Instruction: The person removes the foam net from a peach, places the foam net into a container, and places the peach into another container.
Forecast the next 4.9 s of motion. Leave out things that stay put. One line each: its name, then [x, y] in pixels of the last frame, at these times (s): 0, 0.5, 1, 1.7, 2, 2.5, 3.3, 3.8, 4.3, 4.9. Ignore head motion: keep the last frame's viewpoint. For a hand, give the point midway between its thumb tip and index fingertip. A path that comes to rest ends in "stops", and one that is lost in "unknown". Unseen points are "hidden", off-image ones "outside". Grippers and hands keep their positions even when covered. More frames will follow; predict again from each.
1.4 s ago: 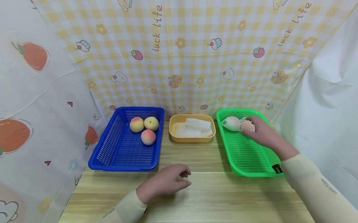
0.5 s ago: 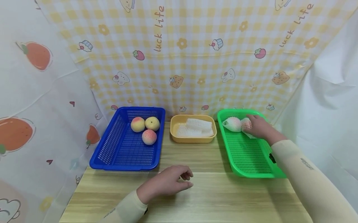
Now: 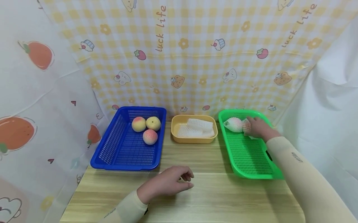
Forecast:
pink peach: [249, 126] [249, 126] [249, 126] [249, 126] [250, 126] [248, 122] [234, 126] [224, 137] [211, 149] [203, 160]
white foam net: [248, 126] [248, 126] [248, 127] [249, 127] [250, 127] [248, 123] [233, 126] [223, 136] [210, 148] [202, 159]
right hand: [245, 125] [246, 125] [247, 126] [248, 127] [249, 126] [247, 122] [232, 126] [219, 138] [208, 153] [199, 162]

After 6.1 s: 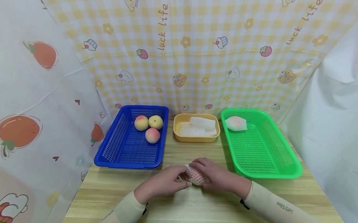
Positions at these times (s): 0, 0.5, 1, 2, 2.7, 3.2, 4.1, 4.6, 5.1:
pink peach: [197, 175] [198, 176] [200, 176] [199, 177] [199, 175] [199, 170] [198, 169] [197, 169] [193, 168]
left hand: [189, 183] [190, 183] [190, 183] [189, 182] [186, 177] [181, 168] [189, 168] stops

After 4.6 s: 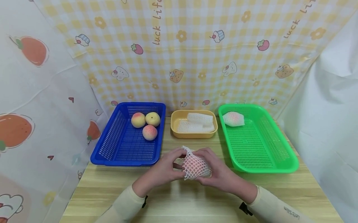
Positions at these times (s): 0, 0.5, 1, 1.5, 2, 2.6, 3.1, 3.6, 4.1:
pink peach: [195, 166] [190, 165] [187, 164] [184, 165] [183, 165] [182, 164] stops
white foam net: [196, 165] [195, 165] [194, 165] [193, 165] [194, 164] [195, 163] [196, 161] [202, 158] [204, 146]
right hand: [192, 168] [191, 168] [189, 168] [189, 168] [192, 168] [195, 168] [199, 165] [205, 159] [207, 146]

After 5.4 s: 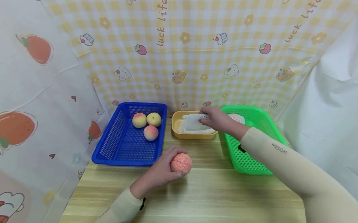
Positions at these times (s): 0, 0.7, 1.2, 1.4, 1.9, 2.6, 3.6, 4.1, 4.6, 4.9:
white foam net: [195, 122] [189, 116] [186, 116] [185, 117] [186, 124] [188, 125] stops
right hand: [198, 120] [190, 114] [187, 113] [186, 114] [186, 120] [189, 120] [191, 127] [191, 123] [192, 127] [192, 133]

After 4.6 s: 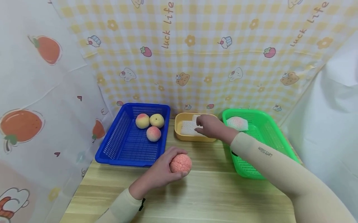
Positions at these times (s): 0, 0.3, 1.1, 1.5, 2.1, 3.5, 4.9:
pink peach: [181, 164] [181, 164] [182, 163] [182, 164] [181, 163] [141, 124] [137, 131]
left hand: [186, 164] [186, 164] [186, 163] [186, 163] [185, 162] [143, 124] [140, 130]
right hand: [195, 129] [195, 135] [202, 157] [202, 161] [202, 164] [202, 171] [200, 178]

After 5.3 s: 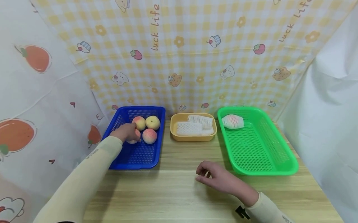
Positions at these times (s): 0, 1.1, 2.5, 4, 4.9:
left hand: [135, 135] [134, 136] [136, 127] [185, 166] [189, 177]

